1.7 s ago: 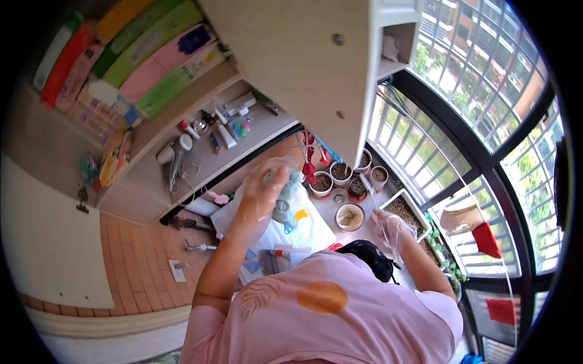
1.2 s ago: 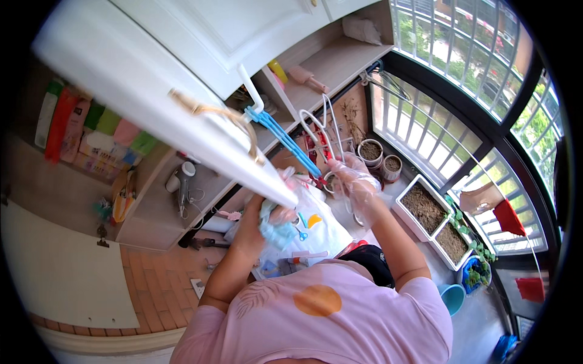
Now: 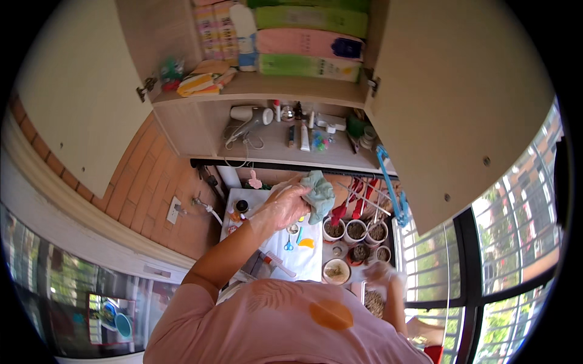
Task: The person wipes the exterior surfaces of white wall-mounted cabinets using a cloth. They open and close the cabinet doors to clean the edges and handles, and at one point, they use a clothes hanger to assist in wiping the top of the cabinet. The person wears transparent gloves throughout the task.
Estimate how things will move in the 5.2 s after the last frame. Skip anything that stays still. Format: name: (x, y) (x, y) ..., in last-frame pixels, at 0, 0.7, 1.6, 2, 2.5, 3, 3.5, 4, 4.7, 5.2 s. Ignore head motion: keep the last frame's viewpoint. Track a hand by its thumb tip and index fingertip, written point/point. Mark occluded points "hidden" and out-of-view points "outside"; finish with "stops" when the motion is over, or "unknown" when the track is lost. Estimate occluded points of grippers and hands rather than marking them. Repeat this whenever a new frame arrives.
light blue-green cloth: (319, 196) (311, 72) (326, 83) (357, 89) (263, 90) (240, 83) (267, 98) (303, 153) (338, 239) (452, 221)
white cabinet door with gold handle: (80, 96) (80, 96) (80, 96) (80, 96) (80, 96) (80, 96) (80, 96) (65, 85) (118, 26) (163, 27)
white cabinet door with gold handle and hook: (460, 109) (460, 109) (460, 109) (460, 109) (460, 109) (460, 109) (460, 109) (460, 109) (460, 109) (464, 71)
left hand: (310, 186)/(318, 177) (214, 212)/(225, 208) (209, 260)/(216, 258) (212, 261)/(218, 260) (213, 239)/(217, 238) (218, 259)/(223, 258) (211, 252)/(215, 248) (105, 200)/(92, 195) (167, 152)/(142, 140) (225, 98)/(205, 84)
right hand: (364, 275)/(366, 276) (301, 75)/(305, 73) (323, 92)/(323, 86) (343, 96)/(349, 95) (263, 91)/(263, 89) (238, 85)/(237, 84) (266, 96)/(265, 95) (311, 135)/(303, 136) (321, 245)/(321, 239) (471, 204)/(473, 194)

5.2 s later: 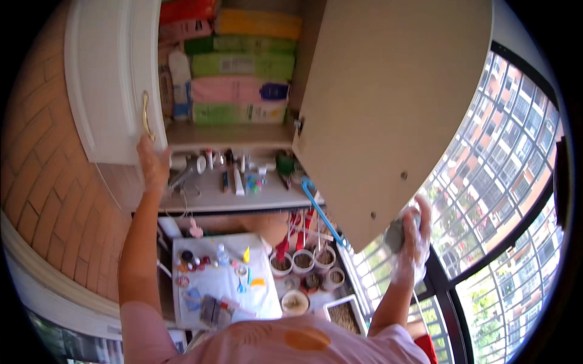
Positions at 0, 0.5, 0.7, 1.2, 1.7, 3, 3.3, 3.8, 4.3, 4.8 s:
light blue-green cloth: (396, 234) (399, 236) (358, 240) hidden hidden (321, 214) (331, 133) (337, 50) (345, 18) (340, 94)
white cabinet door with gold handle: (114, 68) (126, 85) (121, 51) stops
white cabinet door with gold handle and hook: (392, 105) (385, 100) (371, 62) (254, 20) (256, 48) (273, 24) stops
left hand: (168, 147)/(149, 133) (182, 167)/(171, 151) (190, 209)/(186, 195) (170, 283)/(170, 280) (159, 313)/(158, 310) (292, 121)/(299, 99) (318, 71)/(329, 57) (311, 68)/(324, 53) (311, 70)/(323, 53) (320, 70)/(331, 56)
right hand: (411, 215)/(412, 206) (402, 219)/(403, 204) (356, 209)/(351, 202) (180, 123)/(188, 123) (179, 116)/(187, 112) (326, 206)/(324, 201) (329, 149)/(329, 141) (334, 65)/(333, 55) (345, 33)/(344, 21) (339, 106)/(342, 93)

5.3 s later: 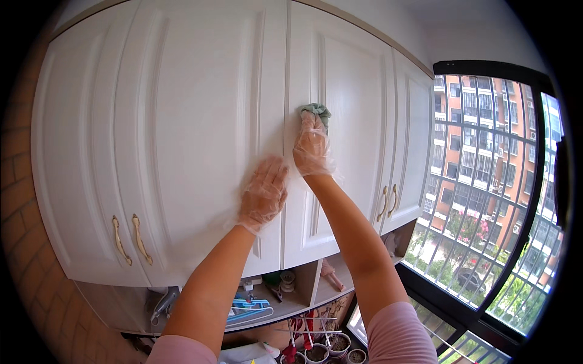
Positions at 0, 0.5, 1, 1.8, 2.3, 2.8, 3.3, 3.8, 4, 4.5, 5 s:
light blue-green cloth: (315, 115) (314, 48) (312, 42) (308, 241) (357, 227) (367, 231) (290, 254) (361, 220) (314, 237) (315, 180) (319, 72)
right hand: (306, 126)/(305, 110) (306, 57)/(305, 48) (309, 55)/(306, 42) (309, 249)/(309, 242) (354, 227)/(358, 224) (361, 233)/(366, 229) (289, 263)/(289, 257) (355, 224)/(359, 219) (315, 245)/(316, 236) (313, 189)/(315, 180) (317, 76)/(318, 70)

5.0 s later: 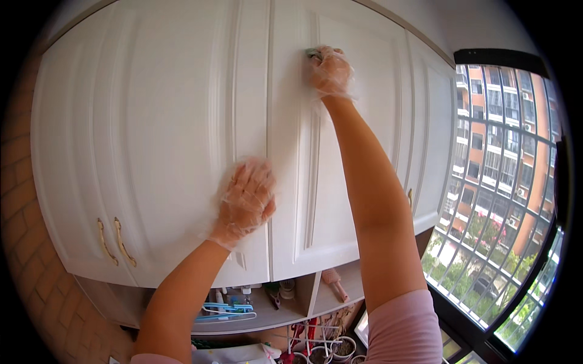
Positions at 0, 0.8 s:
light blue-green cloth: (316, 56) (314, 13)
right hand: (313, 60)/(315, 54) (319, 24)/(315, 11)

